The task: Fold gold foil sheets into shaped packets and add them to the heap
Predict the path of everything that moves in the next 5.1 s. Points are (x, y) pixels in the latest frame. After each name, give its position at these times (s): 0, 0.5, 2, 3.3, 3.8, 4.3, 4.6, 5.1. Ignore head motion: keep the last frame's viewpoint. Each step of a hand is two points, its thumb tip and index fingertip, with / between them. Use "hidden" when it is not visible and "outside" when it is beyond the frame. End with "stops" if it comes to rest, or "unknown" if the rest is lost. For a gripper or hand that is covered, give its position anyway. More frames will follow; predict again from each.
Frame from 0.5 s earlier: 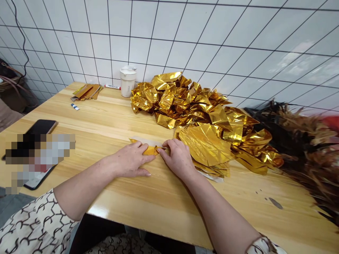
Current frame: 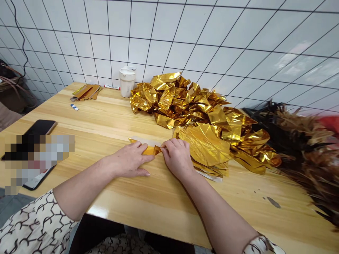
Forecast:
left hand: (149, 174)/(153, 158) (149, 175)/(153, 157) (147, 173)/(151, 159) (134, 146)/(138, 146) (134, 147)/(137, 144) (134, 146)/(137, 145) (133, 147)/(138, 145) (133, 147)/(135, 152)
right hand: (163, 145)/(161, 149) (156, 149)/(153, 150) (153, 151)/(150, 151) (155, 150)/(152, 154) (157, 149)/(154, 145) (158, 150)/(157, 151) (158, 150)/(154, 148) (157, 151)/(155, 155)

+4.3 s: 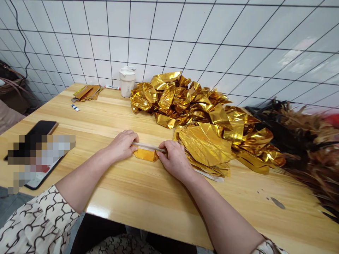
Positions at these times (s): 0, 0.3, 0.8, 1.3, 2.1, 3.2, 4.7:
left hand: (134, 146)/(137, 145) (133, 147)/(138, 145) (133, 148)/(136, 152) (145, 162)/(144, 156) (137, 157)/(135, 155) (138, 151)/(136, 153) (142, 157)/(143, 158)
right hand: (159, 150)/(158, 151) (158, 150)/(154, 148) (158, 151)/(155, 155) (152, 156)/(149, 154) (154, 159)/(155, 158) (154, 153)/(154, 156) (152, 157)/(147, 154)

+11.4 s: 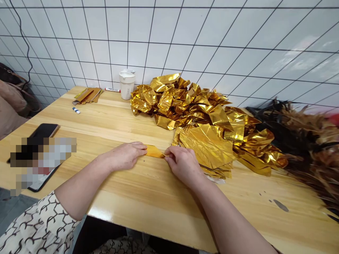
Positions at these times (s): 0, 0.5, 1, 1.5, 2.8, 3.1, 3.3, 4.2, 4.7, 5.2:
gold foil sheet: (151, 151) (148, 150) (150, 151) (150, 152) (153, 153) (153, 151) (153, 146) (152, 146) (155, 146) (158, 145)
left hand: (137, 155)/(149, 158) (141, 154)/(144, 158) (137, 152)/(138, 158) (139, 154)/(139, 155) (145, 150)/(142, 152) (145, 148)/(143, 149) (148, 144)/(144, 144) (154, 145)/(147, 144) (156, 146)/(148, 146) (158, 147)/(149, 146)
right hand: (167, 155)/(163, 155) (152, 166)/(148, 151) (164, 160)/(163, 162) (167, 157)/(164, 162) (158, 150)/(162, 153) (161, 145)/(164, 147) (155, 139)/(159, 142) (149, 143)/(154, 146) (157, 135)/(160, 143) (160, 135)/(163, 140)

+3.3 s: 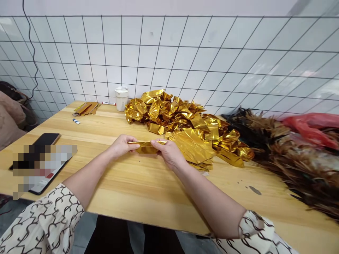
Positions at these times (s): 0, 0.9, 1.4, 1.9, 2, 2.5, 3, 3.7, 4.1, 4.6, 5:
gold foil sheet: (147, 147) (146, 148) (149, 147) (151, 146) (151, 146) (144, 153) (143, 154) (154, 146) (155, 144) (151, 147) (151, 148)
left hand: (142, 146)/(139, 146) (148, 146)/(142, 147) (149, 148)/(142, 148) (151, 148)/(143, 148) (151, 149)/(142, 149) (154, 146)/(145, 151) (151, 149)/(145, 151) (151, 148)/(144, 150) (147, 146)/(143, 148) (151, 148)/(144, 150) (152, 149)/(145, 151)
right hand: (148, 140)/(151, 143) (143, 144)/(147, 148) (149, 137)/(152, 145) (151, 136)/(154, 142) (154, 134)/(158, 142) (147, 139)/(153, 148) (161, 129)/(161, 137) (160, 130)/(166, 142) (164, 128)/(168, 140) (153, 136)/(156, 144) (149, 139)/(153, 144)

